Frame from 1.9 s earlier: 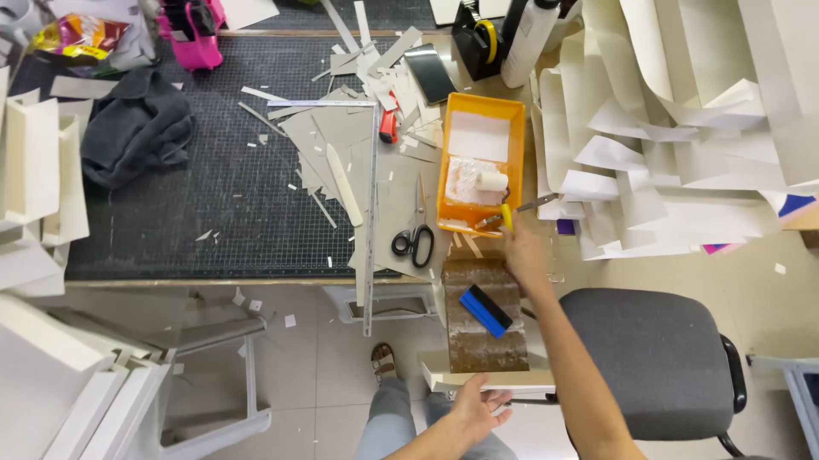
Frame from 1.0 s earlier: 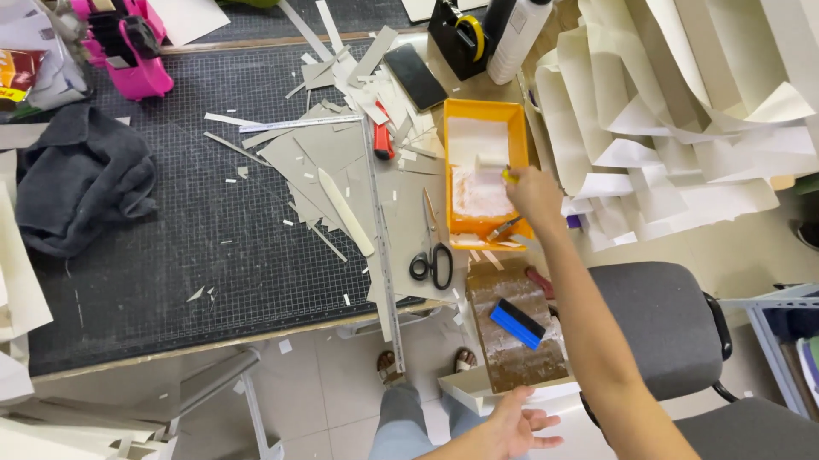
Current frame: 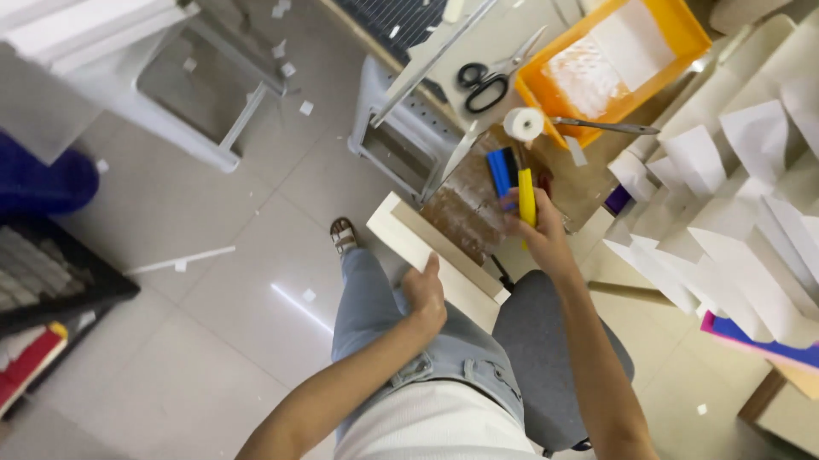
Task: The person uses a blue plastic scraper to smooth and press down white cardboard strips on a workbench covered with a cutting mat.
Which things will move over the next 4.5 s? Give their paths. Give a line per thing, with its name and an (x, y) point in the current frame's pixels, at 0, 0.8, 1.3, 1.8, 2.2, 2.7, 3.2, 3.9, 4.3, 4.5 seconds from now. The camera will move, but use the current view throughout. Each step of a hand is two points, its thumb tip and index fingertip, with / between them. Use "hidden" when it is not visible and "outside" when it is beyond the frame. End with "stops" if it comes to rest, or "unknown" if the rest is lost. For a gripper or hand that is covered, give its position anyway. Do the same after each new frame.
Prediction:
small glue roller with yellow handle: (525, 176) (433, 234) (477, 270) (535, 315) (545, 327) (440, 243) (509, 307) (425, 128) (533, 260) (535, 283)
white paper-wrapped cardboard box: (439, 259) (434, 256) (436, 252) (434, 253) (436, 253) (432, 253) (438, 253) (388, 248) (431, 244) (429, 250)
left hand: (435, 256)/(431, 263) (441, 247)/(431, 246) (437, 249)/(427, 241) (434, 251)/(423, 244) (436, 248)/(421, 242) (439, 248)/(428, 239) (440, 247)/(426, 238) (450, 327)/(464, 330) (426, 269)/(425, 253) (471, 239)/(415, 237)
right hand: (507, 217)/(513, 191) (447, 260)/(433, 236) (498, 302)/(480, 275) (551, 345)/(537, 316) (562, 353)/(549, 331) (452, 262)/(442, 245) (528, 330)/(516, 313) (403, 193)/(390, 138) (489, 295)/(505, 285) (491, 304)/(505, 304)

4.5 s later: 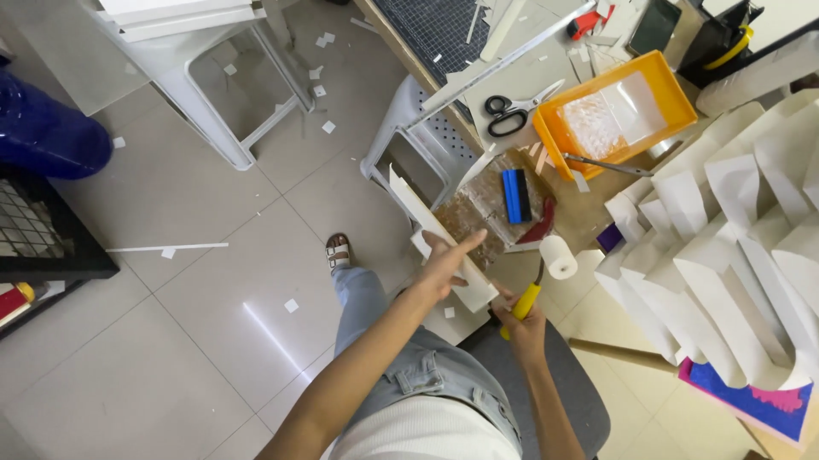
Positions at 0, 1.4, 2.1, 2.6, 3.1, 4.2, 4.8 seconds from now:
small glue roller with yellow handle: (534, 289) (627, 130) (623, 171) (509, 211) (451, 237) (488, 287) (454, 233)
white paper-wrapped cardboard box: (442, 243) (437, 246) (430, 251) stops
left hand: (486, 230)/(428, 232) (443, 245)/(440, 248) (444, 252)/(444, 252) (436, 245)/(420, 251) (438, 250)/(430, 248) stops
right hand: (490, 304)/(504, 306) (625, 127)/(627, 119) (633, 183)/(628, 184) (511, 220)/(516, 194) (453, 255)/(445, 235) (495, 320)/(484, 294) (462, 254)/(453, 235)

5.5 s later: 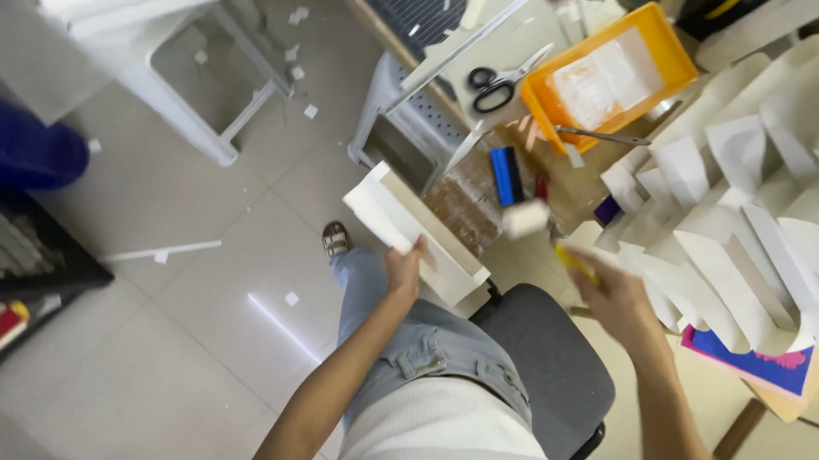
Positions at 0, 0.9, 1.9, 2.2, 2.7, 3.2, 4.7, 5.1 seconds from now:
small glue roller with yellow handle: (562, 252) (587, 120) stops
white paper-wrapped cardboard box: (416, 236) (443, 227) (449, 236) stops
blue plastic scraper with black edge: (507, 175) (509, 166) (431, 255) (432, 255) (436, 260) hidden (514, 304) (475, 264)
left hand: (427, 233)/(413, 235) (428, 225)/(431, 227) (450, 233)/(445, 214) (452, 233)/(444, 216) (453, 224)/(445, 199) (425, 302)/(449, 305) (452, 228)/(474, 247) (453, 221)/(476, 239)
right hand: (571, 271)/(565, 249) (485, 178)/(508, 174) (444, 236)/(436, 235) (445, 234)/(436, 236) (448, 232)/(434, 242) (450, 222)/(437, 237) (501, 298)/(515, 313) (459, 267)/(480, 267)

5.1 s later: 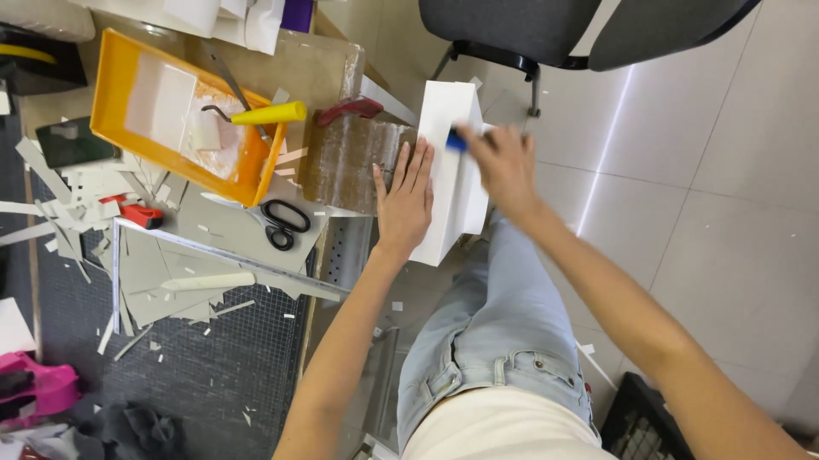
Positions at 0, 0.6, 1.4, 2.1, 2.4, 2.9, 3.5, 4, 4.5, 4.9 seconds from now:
white paper-wrapped cardboard box: (445, 172) (442, 166) (444, 130) (440, 132) (438, 135) (438, 140) stops
blue plastic scraper with black edge: (461, 139) (461, 137) (457, 135) (451, 169) (447, 166) (426, 140) (422, 203) (456, 100) (438, 183) (427, 217)
left hand: (428, 182)/(432, 148) (429, 212)/(433, 181) (448, 225)/(407, 186) (446, 222)/(390, 190) (442, 224)/(384, 192) (444, 228)/(394, 192) (448, 228)/(388, 194) (449, 226)/(390, 196) (447, 223)/(382, 196) (441, 222)/(378, 198)
right hand: (471, 149)/(459, 128) (471, 159)/(454, 142) (462, 160)/(450, 141) (463, 181)/(453, 159) (458, 181)/(447, 161) (426, 133)/(418, 129) (426, 198)/(416, 197) (462, 114)/(444, 95) (456, 182)/(436, 161) (435, 215)/(415, 197)

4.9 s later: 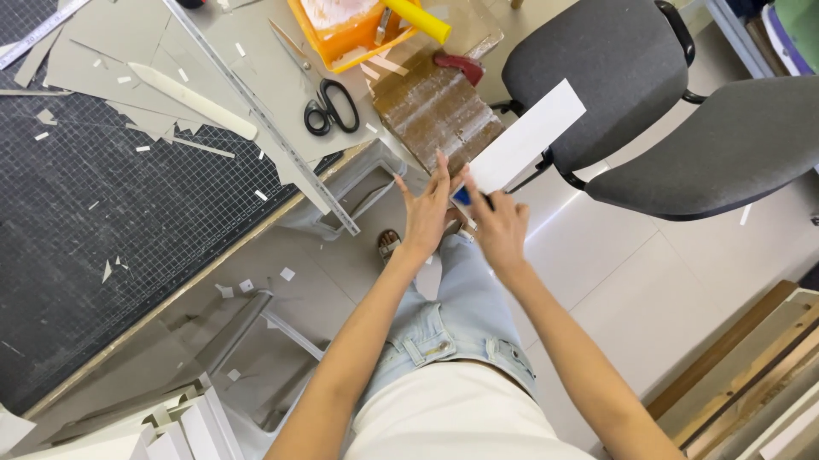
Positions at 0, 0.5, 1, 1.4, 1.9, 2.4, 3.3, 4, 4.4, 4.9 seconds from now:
white paper-wrapped cardboard box: (518, 144) (521, 142) (519, 145) (521, 148) (517, 151) (511, 160) (461, 199) (457, 201) (463, 197) (477, 189)
blue plastic scraper with black edge: (468, 197) (466, 200) (518, 155) (491, 171) (541, 130) (468, 211) (455, 215) (508, 164) (498, 176) (505, 170)
left hand: (465, 211)/(444, 154) (464, 213)/(449, 155) (464, 213)/(448, 154) (461, 213)/(446, 155) (459, 216)/(444, 159) (476, 177)/(469, 179) (519, 163)/(524, 157) (512, 138)/(523, 151) (514, 137)/(527, 152) (506, 181)/(508, 167)
right hand: (474, 200)/(474, 174) (473, 205)/(469, 182) (520, 172)/(521, 148) (503, 182)/(495, 164) (544, 150)/(535, 122) (487, 168)/(494, 181) (462, 225)/(462, 209) (515, 174)/(510, 164) (502, 187)/(498, 179) (503, 189)/(520, 171)

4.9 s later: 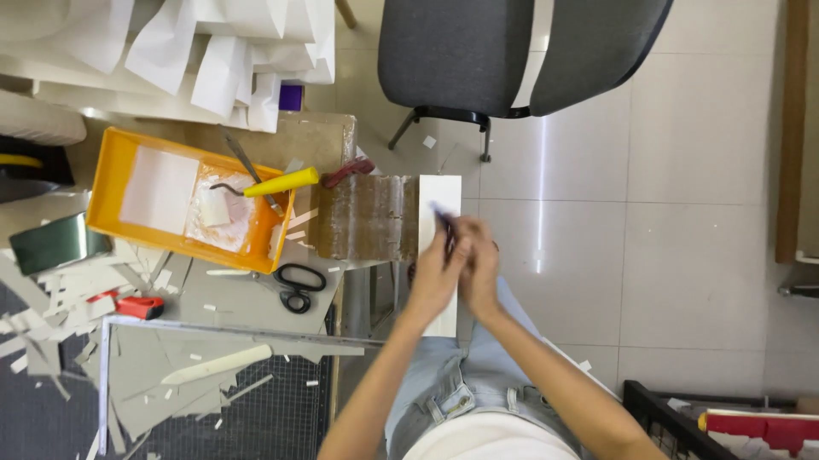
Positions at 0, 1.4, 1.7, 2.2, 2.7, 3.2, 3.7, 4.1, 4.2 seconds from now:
white paper-wrapped cardboard box: (439, 256) (459, 247) (462, 255) (454, 251) (455, 253) (456, 252) (445, 260) (437, 256) (440, 254)
blue plastic scraper with black edge: (444, 222) (448, 198) (437, 177) (448, 222) (438, 177) (439, 218) (484, 216) (457, 182) (453, 202)
left hand: (451, 234)/(446, 213) (451, 203)/(432, 181) (444, 186)/(421, 164) (450, 230)/(432, 205) (444, 190)/(420, 170) (445, 230)/(422, 204) (483, 258)/(453, 238) (467, 317)/(425, 315) (463, 315)/(430, 312)
right hand: (457, 234)/(455, 213) (464, 241)/(470, 201) (465, 241)/(471, 200) (451, 239)/(463, 202) (455, 238)/(467, 199) (457, 238)/(467, 198) (475, 212)/(466, 212) (462, 193)/(448, 179) (461, 200)/(445, 188)

